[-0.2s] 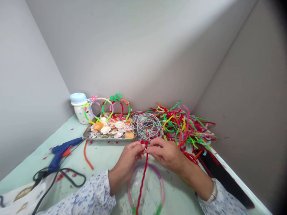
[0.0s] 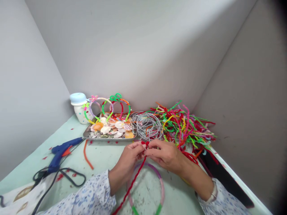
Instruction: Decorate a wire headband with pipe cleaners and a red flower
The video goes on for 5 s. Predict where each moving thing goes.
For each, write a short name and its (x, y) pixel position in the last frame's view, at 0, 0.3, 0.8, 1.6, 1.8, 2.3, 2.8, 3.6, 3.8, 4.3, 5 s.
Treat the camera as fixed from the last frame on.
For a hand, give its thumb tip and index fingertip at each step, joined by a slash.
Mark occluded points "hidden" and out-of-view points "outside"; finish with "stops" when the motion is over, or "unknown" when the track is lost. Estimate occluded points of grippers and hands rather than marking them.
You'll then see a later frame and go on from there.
left hand: (147, 147)/(147, 151) (147, 145)/(147, 149) (147, 145)/(146, 149) (149, 146)/(150, 147) (149, 147)/(150, 147) (149, 147)/(152, 147) (148, 148)/(148, 149) (148, 149)/(150, 152) (149, 153)/(152, 154) (150, 147)/(149, 151) (146, 151)/(148, 152)
right hand: (151, 155)/(144, 156) (150, 156)/(143, 156) (152, 151)/(149, 153) (153, 146)/(152, 147) (153, 146)/(152, 147) (153, 144)/(152, 146) (150, 144)/(150, 148) (154, 147)/(153, 153) (154, 148)/(157, 155) (156, 150)/(149, 146) (152, 148)/(152, 156)

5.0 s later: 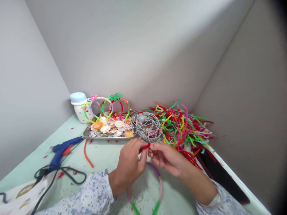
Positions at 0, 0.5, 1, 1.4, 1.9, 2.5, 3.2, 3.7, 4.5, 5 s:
red pipe cleaner flower: (148, 146) (146, 144) (145, 142) (147, 145) (148, 146) (148, 153) (148, 144) (152, 151) (144, 142) (145, 142)
left hand: (145, 149)/(148, 150) (148, 147)/(148, 150) (147, 144)/(148, 147) (150, 148)/(151, 151) (151, 149)/(152, 152) (153, 159)/(153, 163) (151, 148)/(151, 151) (157, 155)/(157, 156) (147, 142)/(145, 144) (146, 143)/(145, 147)
right hand: (151, 146)/(151, 153) (153, 146)/(153, 151) (154, 143)/(152, 144) (153, 146)/(153, 150) (151, 145)/(151, 146) (153, 153)/(151, 155) (153, 141)/(154, 144) (153, 147)/(154, 151) (145, 155)/(149, 158) (154, 152)/(157, 155)

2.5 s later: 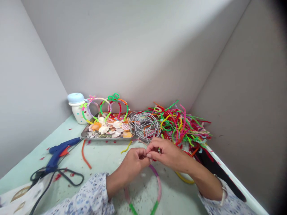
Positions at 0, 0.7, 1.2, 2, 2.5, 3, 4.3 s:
red pipe cleaner flower: (146, 153) (145, 144) (149, 151) (142, 142) (143, 143) (144, 145) (146, 147)
left hand: (151, 160)/(150, 163) (149, 148)/(148, 151) (155, 155)/(154, 156) (144, 143)/(143, 145) (144, 144)/(143, 148) (146, 147)/(146, 151) (150, 150)/(150, 149)
right hand: (150, 153)/(148, 155) (151, 142)/(151, 145) (151, 147)/(151, 151) (142, 156)/(147, 159) (151, 152)/(155, 156) (151, 152)/(152, 154) (155, 147)/(153, 151)

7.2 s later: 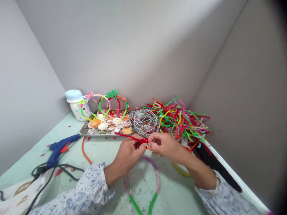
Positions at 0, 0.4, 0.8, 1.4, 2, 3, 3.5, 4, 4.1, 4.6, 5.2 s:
left hand: (145, 144)/(148, 147) (144, 144)/(143, 149) (145, 145)/(149, 147) (147, 142)/(147, 144) (148, 145)/(148, 145) (145, 148)/(145, 144) (141, 140)/(141, 139) (145, 142)/(145, 142) (146, 143)/(145, 144) (143, 142)/(142, 145) (143, 141)/(142, 145)
right hand: (150, 145)/(149, 146) (148, 145)/(146, 145) (148, 142)/(151, 148) (150, 140)/(148, 142) (147, 139)/(148, 144) (145, 148)/(139, 147) (148, 153)/(140, 151) (146, 141)/(146, 142) (146, 141)/(146, 143) (141, 151)/(143, 145) (144, 145)/(146, 141)

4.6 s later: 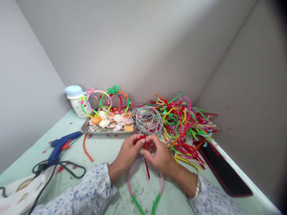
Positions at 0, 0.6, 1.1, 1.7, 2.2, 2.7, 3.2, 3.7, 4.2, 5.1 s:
left hand: (146, 140)/(145, 144) (146, 139)/(145, 143) (147, 139)/(146, 142) (148, 143)/(148, 138) (146, 142)/(145, 146) (145, 140)/(142, 144) (147, 143)/(146, 146) (148, 148)/(150, 149) (153, 148)/(153, 147) (149, 144)/(147, 145)
right hand: (144, 150)/(146, 143) (148, 144)/(149, 140) (151, 142)/(151, 138) (151, 143)/(151, 140) (151, 144)/(151, 141) (150, 144)/(150, 148) (152, 146)/(147, 148) (155, 146)/(153, 149) (157, 147)/(155, 150) (154, 143)/(152, 148)

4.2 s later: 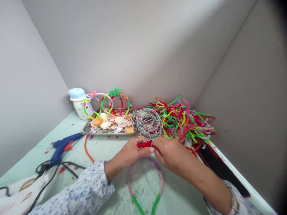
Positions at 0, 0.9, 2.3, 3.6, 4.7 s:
left hand: (153, 149)/(153, 148) (150, 145)/(148, 146) (148, 148)/(152, 148) (145, 145)/(147, 146) (148, 147)/(147, 147)
right hand: (157, 148)/(155, 151) (154, 144)/(152, 149) (154, 146)/(156, 151) (152, 143)/(152, 145) (152, 143)/(154, 150)

